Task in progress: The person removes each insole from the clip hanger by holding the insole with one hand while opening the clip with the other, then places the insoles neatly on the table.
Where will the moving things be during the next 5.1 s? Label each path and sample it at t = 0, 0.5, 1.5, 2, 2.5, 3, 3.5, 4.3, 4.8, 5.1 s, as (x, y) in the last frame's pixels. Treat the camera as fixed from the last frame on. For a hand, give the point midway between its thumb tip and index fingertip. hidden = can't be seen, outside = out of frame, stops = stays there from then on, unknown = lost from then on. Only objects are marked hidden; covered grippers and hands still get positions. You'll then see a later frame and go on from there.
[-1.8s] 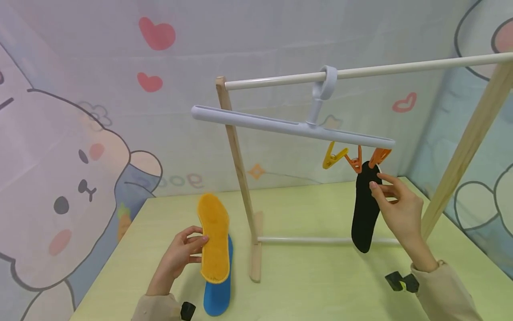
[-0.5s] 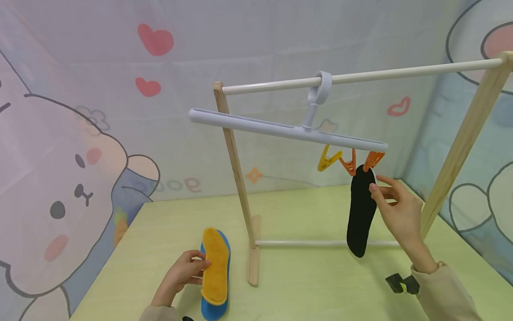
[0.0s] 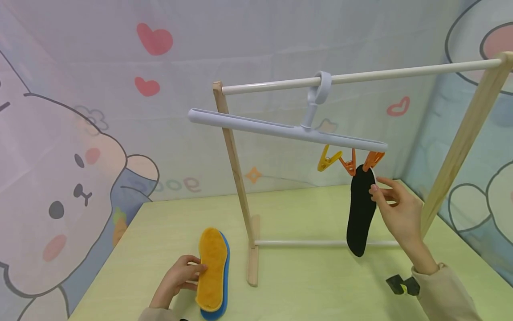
left hand: (205, 258) (202, 261) (204, 254) (220, 244) (244, 238) (266, 233) (276, 232) (289, 221) (302, 220) (314, 220)
right hand: (365, 182) (366, 183) (367, 184) (367, 183) (367, 184) (370, 183) (369, 181) (364, 162) (361, 159) (361, 159)

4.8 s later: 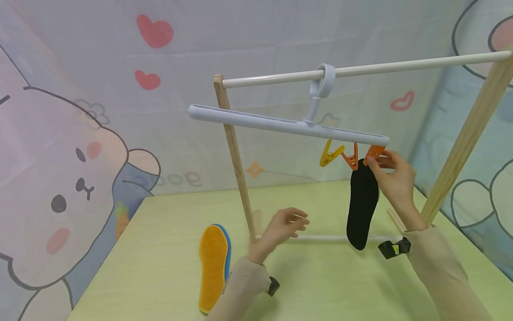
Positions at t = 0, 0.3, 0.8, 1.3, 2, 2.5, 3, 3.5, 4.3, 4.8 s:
black insole: (363, 204) (362, 208) (360, 215) (347, 230) (343, 233) (342, 237) (341, 236) (340, 238) (332, 235) (329, 235)
white clip hanger: (308, 128) (308, 128) (304, 128) (296, 128) (290, 127) stops
orange clip: (374, 153) (375, 155) (373, 163) (363, 169) (358, 171) (356, 173) stops
left hand: (303, 216) (315, 216) (325, 214) (329, 216) (329, 225) (328, 228) (326, 227) (324, 228) (318, 225) (314, 225)
right hand: (364, 155) (363, 155) (361, 158) (352, 164) (347, 167) stops

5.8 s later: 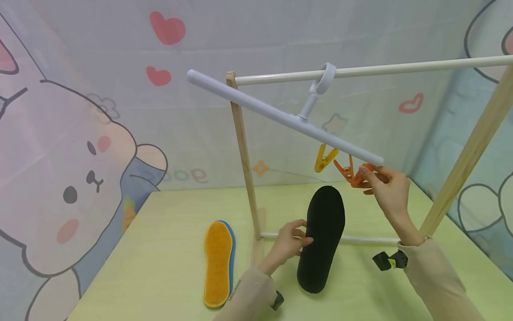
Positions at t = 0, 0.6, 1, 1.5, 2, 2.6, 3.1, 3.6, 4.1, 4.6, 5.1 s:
black insole: (321, 239) (319, 236) (314, 237) (304, 238) (282, 232) (256, 223) (233, 217) (218, 221) (217, 229) (219, 242) (220, 252)
white clip hanger: (301, 124) (304, 125) (308, 126) (316, 128) stops
orange clip: (364, 172) (377, 169) (382, 163) (390, 151) stops
left hand: (308, 229) (305, 230) (301, 231) (291, 231) (272, 227) (248, 220) (228, 214) (212, 216) (210, 221) (211, 229) (212, 237)
right hand: (352, 167) (359, 164) (364, 161) (368, 165) (371, 170) (372, 173) (371, 176) (370, 180) (370, 188) (369, 192) (368, 194)

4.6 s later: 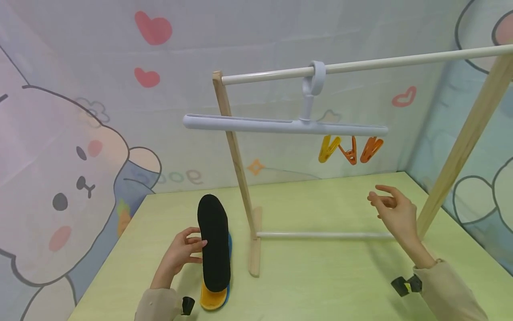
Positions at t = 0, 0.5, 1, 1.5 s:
black insole: (215, 243) (216, 253) (215, 259) (213, 263)
left hand: (206, 231) (208, 239) (207, 243) unknown

